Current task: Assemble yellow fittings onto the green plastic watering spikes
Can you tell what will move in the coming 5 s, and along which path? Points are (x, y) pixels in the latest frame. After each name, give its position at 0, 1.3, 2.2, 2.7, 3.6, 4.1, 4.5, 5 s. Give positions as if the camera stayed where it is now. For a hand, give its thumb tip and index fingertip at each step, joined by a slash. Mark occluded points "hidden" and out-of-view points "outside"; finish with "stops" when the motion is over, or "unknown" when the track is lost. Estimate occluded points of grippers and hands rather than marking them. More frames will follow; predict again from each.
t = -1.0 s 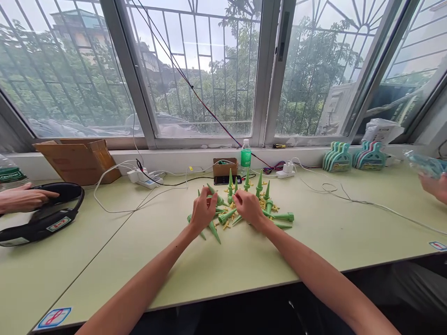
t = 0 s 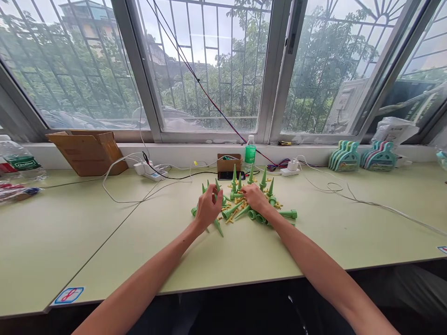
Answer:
left hand: (223, 192)/(219, 194) (211, 169)/(217, 185) (189, 163)/(197, 172) (223, 199)/(226, 204) (224, 197)/(221, 203) (228, 198)/(221, 205) (225, 195)/(219, 201) (226, 197)/(222, 201)
right hand: (245, 194)/(241, 194) (220, 209)/(226, 212) (220, 208)/(227, 211) (225, 199)/(224, 199) (224, 207)/(220, 192) (227, 205)/(222, 193) (228, 205)/(222, 192) (240, 195)/(237, 195)

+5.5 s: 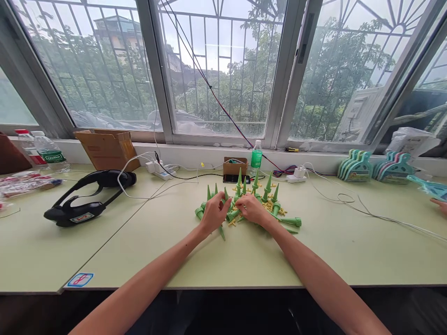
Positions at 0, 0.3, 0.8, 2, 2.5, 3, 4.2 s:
left hand: (231, 200)/(226, 204) (231, 200)/(227, 204) (231, 200)/(226, 204) (228, 196)/(222, 202) (228, 196)/(222, 202) (228, 196)/(222, 202) (225, 192)/(220, 200)

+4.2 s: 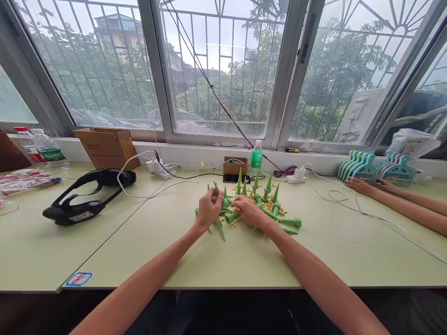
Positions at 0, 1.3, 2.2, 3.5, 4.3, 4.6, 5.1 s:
left hand: (225, 192)/(219, 200) (226, 194)/(220, 201) (227, 195)/(221, 201) (228, 195)/(226, 197) (227, 196)/(230, 195) stops
right hand: (242, 208)/(230, 208) (243, 211)/(232, 214) (234, 208)/(232, 208) (233, 200)/(227, 196) (234, 198)/(230, 198) stops

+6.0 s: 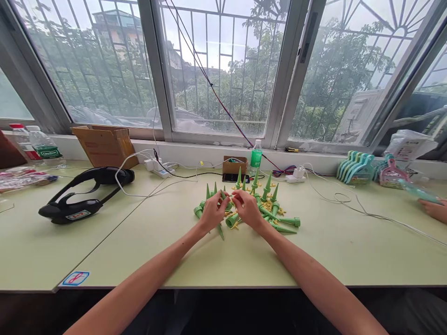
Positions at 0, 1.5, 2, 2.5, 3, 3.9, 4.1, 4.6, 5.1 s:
right hand: (234, 199)/(231, 196) (233, 196)/(231, 199) (233, 197)/(230, 200) (234, 197)/(231, 201) (229, 202)/(228, 200) (231, 202)/(235, 210) (231, 202)/(235, 211) (234, 196)/(237, 206) (235, 196)/(236, 205)

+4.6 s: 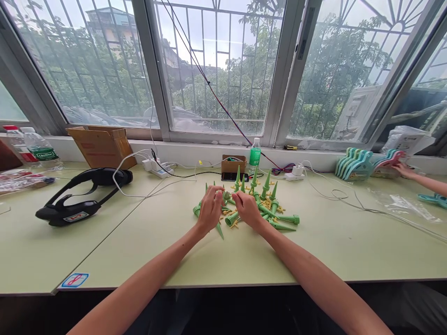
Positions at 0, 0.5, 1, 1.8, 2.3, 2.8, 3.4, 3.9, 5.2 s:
green plastic watering spike: (225, 197) (227, 198) (230, 199) (230, 197) (228, 198) (226, 196) (226, 195) (231, 192) (234, 200)
left hand: (223, 193)/(226, 193) (226, 193)/(226, 194) (229, 196)/(228, 192) (233, 202)/(231, 194) (232, 202)/(230, 198) (231, 199)/(228, 197) (231, 199)/(226, 195) (229, 196)/(224, 195) (231, 198)/(230, 209)
right hand: (233, 195)/(236, 205) (234, 195)/(235, 204) (237, 193)/(238, 203) (238, 192)/(240, 203) (236, 194)/(240, 203) (236, 193)/(239, 202) (236, 193)/(240, 202) (241, 191)/(241, 199) (240, 191)/(240, 199)

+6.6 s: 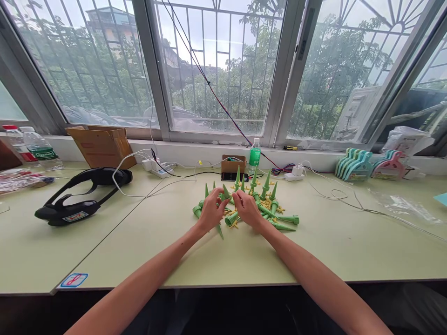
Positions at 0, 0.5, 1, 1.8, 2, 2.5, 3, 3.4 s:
green plastic watering spike: (226, 194) (230, 193) (228, 198) (233, 203) (233, 202) (228, 196) (227, 194) (224, 197)
left hand: (228, 199)/(227, 196) (229, 197)/(226, 196) (224, 193)/(226, 209) (231, 198)/(227, 202) (232, 199)/(229, 200) (232, 200)/(230, 194) (231, 198)/(227, 191) (223, 189)/(226, 201)

